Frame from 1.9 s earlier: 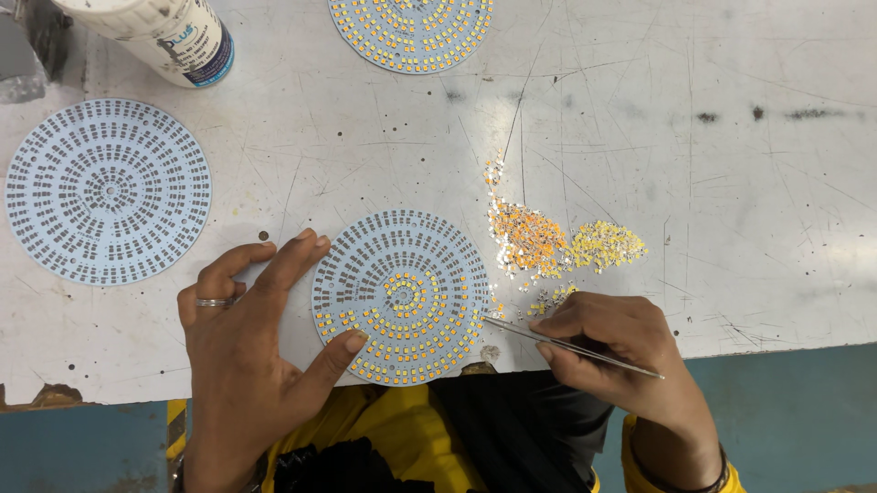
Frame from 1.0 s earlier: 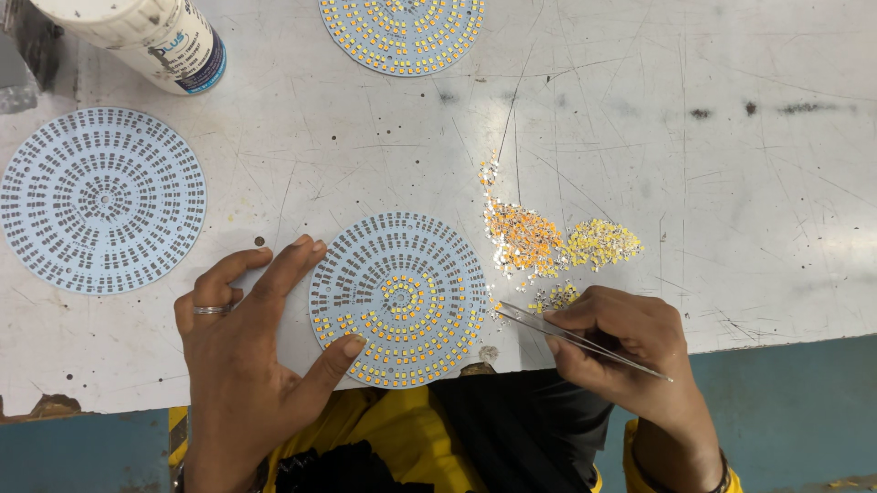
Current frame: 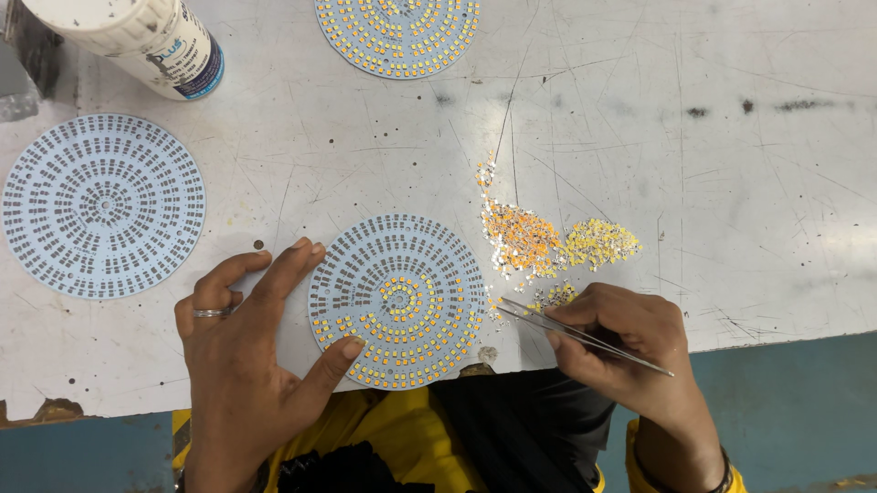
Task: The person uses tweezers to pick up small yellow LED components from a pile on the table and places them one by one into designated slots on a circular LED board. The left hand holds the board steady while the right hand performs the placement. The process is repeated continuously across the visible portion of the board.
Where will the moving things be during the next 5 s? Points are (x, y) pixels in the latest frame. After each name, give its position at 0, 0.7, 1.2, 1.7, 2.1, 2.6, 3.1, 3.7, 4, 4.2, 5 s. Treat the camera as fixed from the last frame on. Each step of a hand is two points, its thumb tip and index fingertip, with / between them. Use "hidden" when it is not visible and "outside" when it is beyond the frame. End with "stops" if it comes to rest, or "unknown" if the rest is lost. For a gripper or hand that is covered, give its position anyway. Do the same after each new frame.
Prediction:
metal tweezers: (586, 340) (579, 328) (580, 332) (582, 334) (575, 349) (574, 359) (595, 354) (591, 352) stops
right hand: (552, 335)/(562, 320) (548, 332)/(552, 315) (549, 335)/(552, 319) (549, 335)/(555, 321) (540, 350)/(548, 333) (541, 358)/(546, 339) (562, 349)/(568, 333) stops

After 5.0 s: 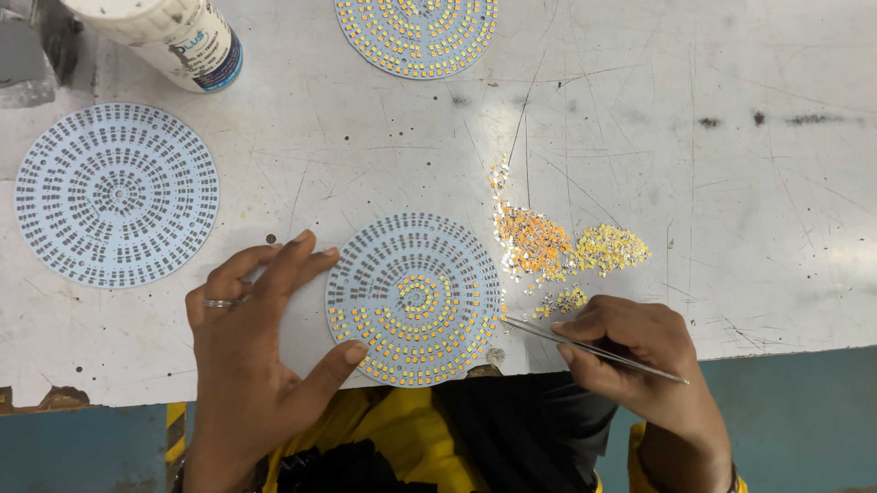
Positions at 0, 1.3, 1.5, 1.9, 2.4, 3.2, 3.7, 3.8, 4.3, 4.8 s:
metal tweezers: (596, 349) (639, 378) (630, 364) (535, 371) (645, 356) (589, 365) stops
round LED board half filled with yellow chips: (412, 299) (417, 295) (432, 286) (373, 271) (368, 274) (387, 286) stops
left hand: (368, 341)/(302, 238) (343, 309)/(268, 230) (330, 293)/(253, 222) (307, 255)/(242, 181) (324, 261)/(265, 184) (321, 287)/(261, 201) (316, 288)/(259, 202) stops
right hand: (566, 349)/(569, 333) (630, 379)/(613, 367) (631, 367)/(611, 361) (530, 376)/(522, 361) (615, 339)/(624, 330) (555, 354)/(574, 339) (553, 354)/(570, 336) stops

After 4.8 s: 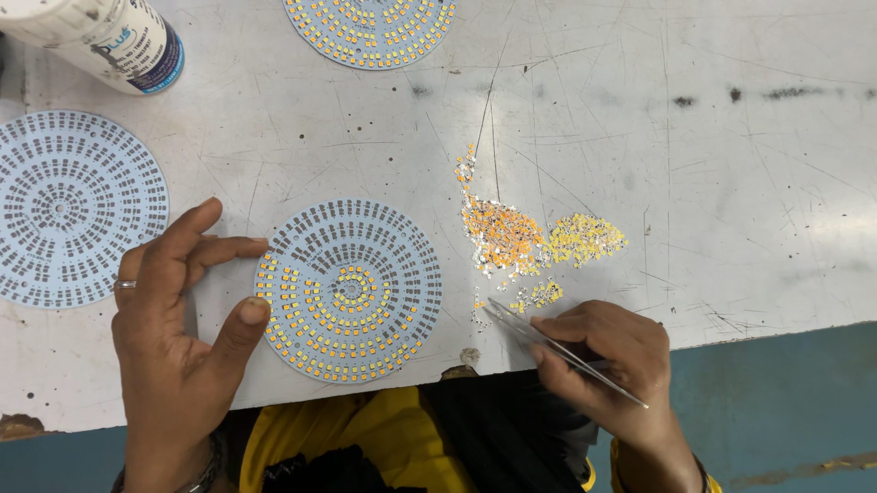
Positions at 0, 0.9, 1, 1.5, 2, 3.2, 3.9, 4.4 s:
metal tweezers: (567, 355) (580, 347) (580, 348) (521, 400) (520, 400) (567, 356) (535, 381) (605, 343)
left hand: (279, 297)/(216, 211) (306, 304)/(236, 205) (308, 304)/(237, 205) (314, 303)/(244, 203) (320, 304)/(245, 204) (317, 304)/(247, 202) (323, 301)/(252, 202) (312, 305)/(246, 209)
right hand: (533, 347)/(549, 327) (547, 336)/(556, 319) (547, 336)/(557, 319) (492, 379)/(507, 372) (489, 378)/(504, 370) (536, 347)/(548, 330) (499, 366)/(516, 354) (572, 328)/(579, 318)

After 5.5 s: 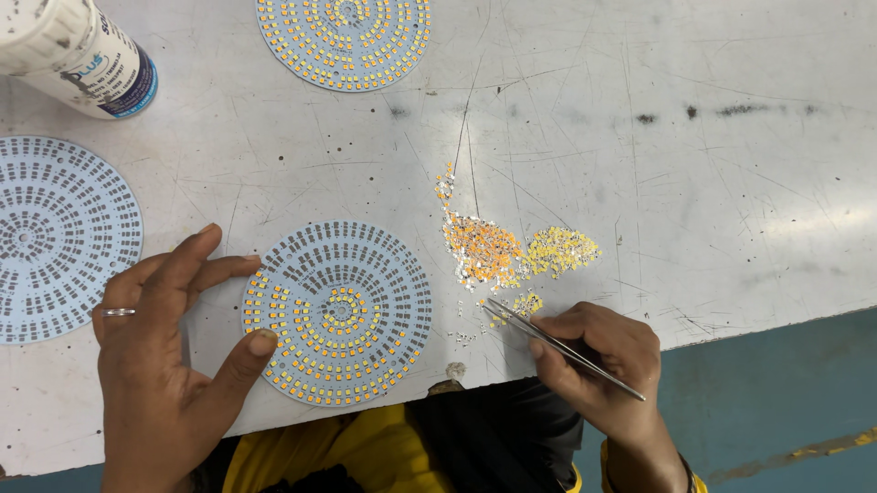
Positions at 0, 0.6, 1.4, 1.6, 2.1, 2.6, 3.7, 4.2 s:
metal tweezers: (566, 351) (566, 347) (522, 393) (515, 393) (540, 392) (575, 370) (574, 372) (496, 406)
left hand: (283, 327)/(208, 231) (284, 327)/(213, 233) (302, 325)/(227, 226) (303, 326)/(230, 227) (297, 326)/(223, 229) (295, 325)/(222, 224) (293, 324)/(221, 226) (310, 314)/(233, 213)
right hand: (534, 339)/(545, 324) (536, 333)/(547, 318) (488, 381)/(500, 368) (485, 379)/(497, 369) (502, 378)/(518, 365) (540, 353)/(559, 342) (538, 355)/(557, 347) (466, 386)/(480, 378)

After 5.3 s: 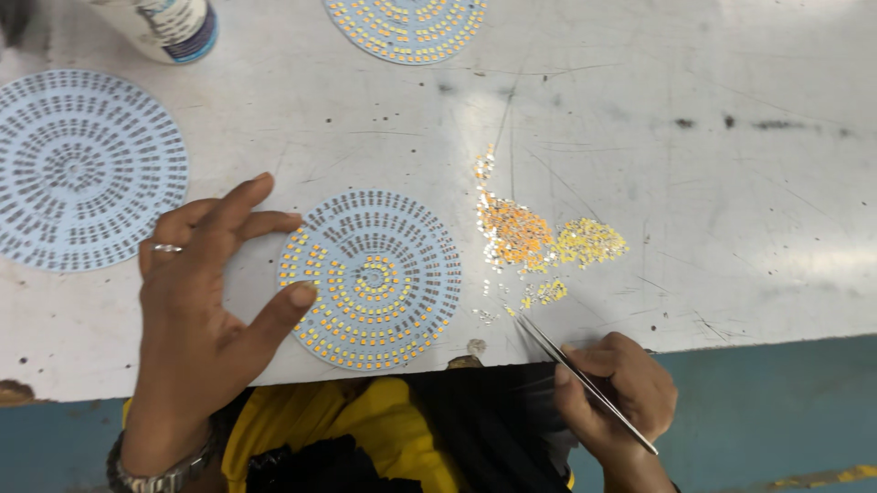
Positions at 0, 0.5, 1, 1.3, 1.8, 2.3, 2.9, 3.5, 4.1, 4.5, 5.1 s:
metal tweezers: (588, 385) (572, 388) (573, 382) (490, 396) (472, 399) (551, 388) (547, 389) (478, 391) (584, 380) (563, 369) (558, 379)
left hand: (322, 287)/(260, 180) (310, 287)/(249, 185) (312, 282)/(252, 178) (325, 278)/(263, 177) (328, 280)/(266, 177) (312, 282)/(256, 182) (309, 282)/(255, 180) (323, 280)/(264, 177) (307, 285)/(248, 185) (297, 283)/(242, 186) (304, 286)/(245, 186)
right hand: (558, 357)/(575, 353) (542, 364)/(558, 354) (544, 359)/(558, 352) (462, 378)/(477, 369) (445, 374)/(458, 368) (518, 363)/(538, 356) (518, 360)/(536, 358) (452, 368)/(465, 362) (558, 354)/(574, 350) (533, 347)/(553, 343) (529, 355)/(545, 347)

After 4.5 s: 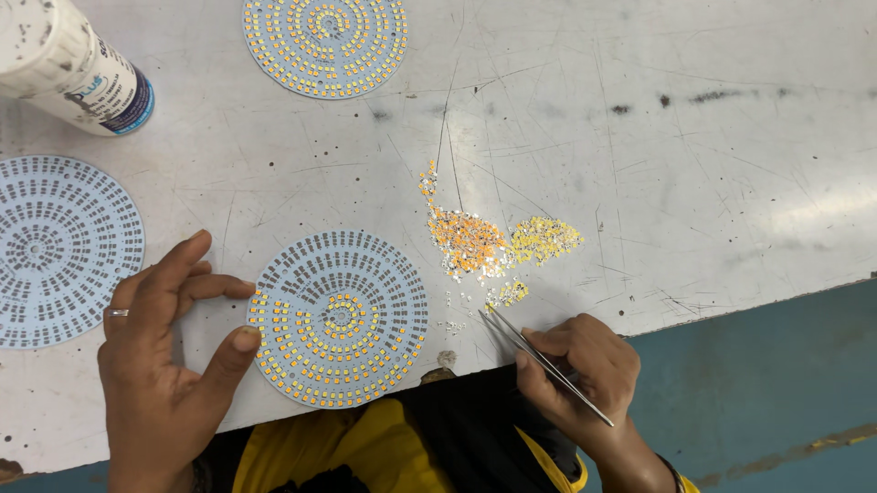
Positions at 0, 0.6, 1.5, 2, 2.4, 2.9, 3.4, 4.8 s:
metal tweezers: (548, 366) (544, 376) (511, 385) (584, 368) (562, 368) (565, 373) (566, 367) (587, 341)
right hand: (516, 348)/(535, 341) (514, 356)/(527, 346) (475, 370)/(491, 360) (554, 350)/(568, 342) (530, 359)/(544, 341) (533, 363)/(546, 350) (533, 356)/(547, 345) (554, 325)/(568, 316)

